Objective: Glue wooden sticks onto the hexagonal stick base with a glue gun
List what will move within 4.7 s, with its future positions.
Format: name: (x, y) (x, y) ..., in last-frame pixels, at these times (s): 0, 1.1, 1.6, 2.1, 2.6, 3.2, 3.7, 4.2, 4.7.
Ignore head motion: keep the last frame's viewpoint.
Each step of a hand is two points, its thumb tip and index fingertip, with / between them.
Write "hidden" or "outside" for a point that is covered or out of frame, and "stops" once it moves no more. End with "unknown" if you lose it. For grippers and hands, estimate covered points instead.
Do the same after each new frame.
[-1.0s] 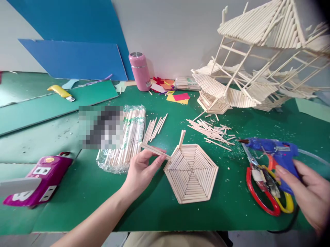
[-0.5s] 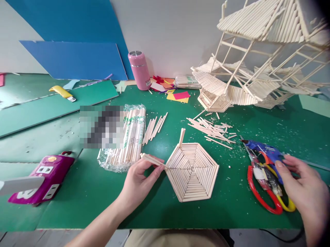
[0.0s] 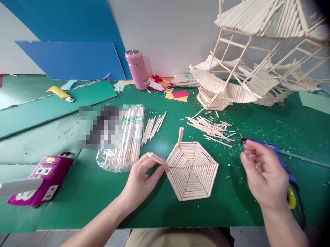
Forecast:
small bundle of wooden sticks: (158, 159) (163, 157) (164, 153) (163, 153) (162, 152) (166, 156) (166, 157) (168, 156) (172, 158)
left hand: (164, 165)/(167, 166) (168, 164)/(169, 169) (167, 163)/(168, 167) (167, 164)/(167, 169) (165, 163)/(167, 166) (166, 166)/(167, 170) (167, 167)/(168, 168) (169, 174)/(166, 168) (171, 175)/(168, 167)
right hand: (242, 155)/(246, 142) (169, 163)/(163, 153) (164, 160)/(161, 160) (161, 161)/(161, 157) (161, 158)/(162, 158) (163, 163)/(160, 163) (165, 166)/(162, 167) (167, 165)/(165, 168) (170, 166)/(164, 168)

